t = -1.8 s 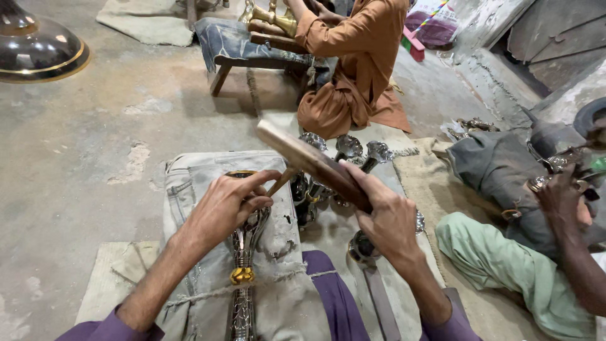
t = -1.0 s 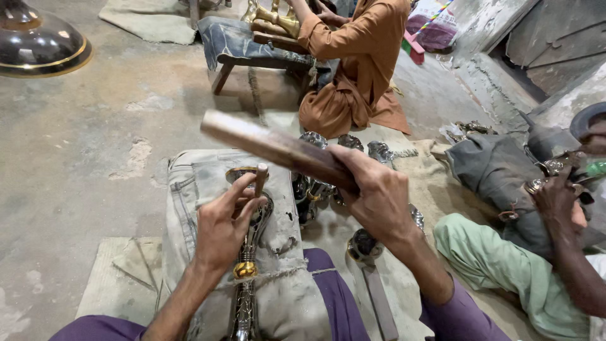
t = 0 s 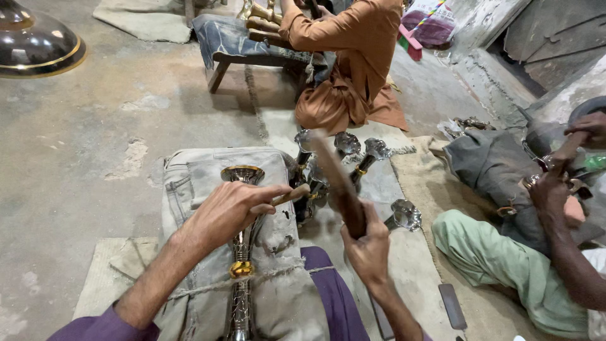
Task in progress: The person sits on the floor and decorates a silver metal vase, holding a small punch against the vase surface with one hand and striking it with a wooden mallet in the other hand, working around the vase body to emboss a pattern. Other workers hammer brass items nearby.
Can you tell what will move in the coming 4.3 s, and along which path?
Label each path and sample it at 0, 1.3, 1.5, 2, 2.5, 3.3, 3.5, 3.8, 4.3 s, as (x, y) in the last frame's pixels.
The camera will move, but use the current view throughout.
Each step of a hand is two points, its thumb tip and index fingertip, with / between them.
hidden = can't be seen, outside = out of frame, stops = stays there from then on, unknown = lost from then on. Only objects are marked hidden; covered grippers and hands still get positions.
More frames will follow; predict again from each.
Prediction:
flat wooden mallet stick: (339, 187) (333, 194) (359, 177) (364, 156) (372, 149) (288, 142) (282, 128) (281, 131) (353, 137)
small metal punch: (289, 196) (284, 186) (287, 185) (285, 186) (285, 186) (255, 183) (245, 186) (244, 189) (278, 192)
left hand: (276, 211)/(291, 189) (271, 206)/(285, 178) (273, 205)/(287, 177) (271, 204)/(285, 176) (273, 204)/(283, 176) (256, 201)/(250, 174) (250, 203)/(240, 178) (252, 204)/(238, 180) (269, 211)/(276, 183)
right hand: (347, 222)/(352, 205) (329, 240)/(337, 216) (354, 229)/(367, 190) (354, 211)/(371, 169) (358, 207)/(368, 173) (346, 185)/(335, 147) (329, 176)/(318, 137) (332, 176)/(317, 142) (346, 202)/(351, 177)

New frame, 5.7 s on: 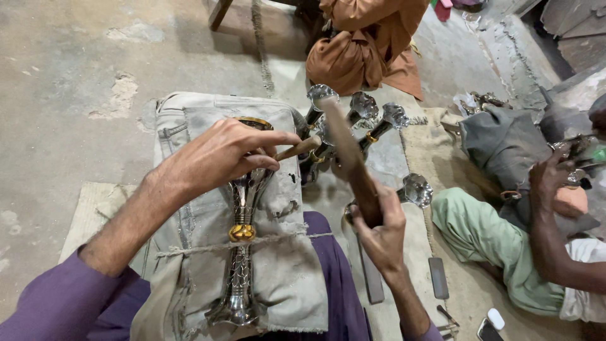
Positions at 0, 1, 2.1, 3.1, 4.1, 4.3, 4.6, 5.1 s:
flat wooden mallet stick: (352, 166) (351, 145) (256, 96) (355, 146) (339, 173) (326, 186) (357, 149) (349, 153)
small metal punch: (296, 150) (290, 154) (241, 148) (288, 162) (279, 143) (286, 149) (286, 147) (290, 155)
left hand: (276, 170)/(301, 141) (275, 173)/(294, 145) (251, 166)/(240, 137) (272, 180)/(286, 151) (265, 164)/(278, 131) (269, 170)/(289, 139) (267, 169)/(287, 138) (274, 173)/(295, 144)
right hand: (355, 209)/(370, 179) (385, 186)/(389, 148) (336, 118)/(325, 71) (379, 186)/(386, 160) (352, 224)/(364, 185) (341, 227)/(350, 188) (372, 203)/(387, 168) (370, 200)/(379, 157)

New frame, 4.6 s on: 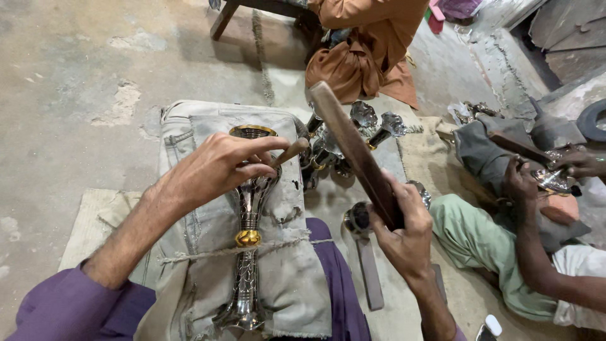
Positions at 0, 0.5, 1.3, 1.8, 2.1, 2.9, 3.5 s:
flat wooden mallet stick: (358, 156) (350, 160) (340, 160) (318, 141) (294, 117) (234, 135) (302, 161)
small metal punch: (289, 154) (293, 162) (280, 163) (268, 156) (251, 160) (231, 170) hidden
left hand: (270, 176)/(290, 146) (277, 180)/(299, 151) (268, 178)/(278, 147) (260, 173)/(263, 141) (255, 176)/(249, 145) (247, 181)/(229, 156) (241, 186)/(220, 164)
right hand: (372, 210)/(387, 175) (370, 207)/(379, 164) (388, 189)/(374, 149) (374, 165)/(348, 123) (365, 164)/(341, 100) (311, 160)/(282, 99) (321, 157)/(273, 134)

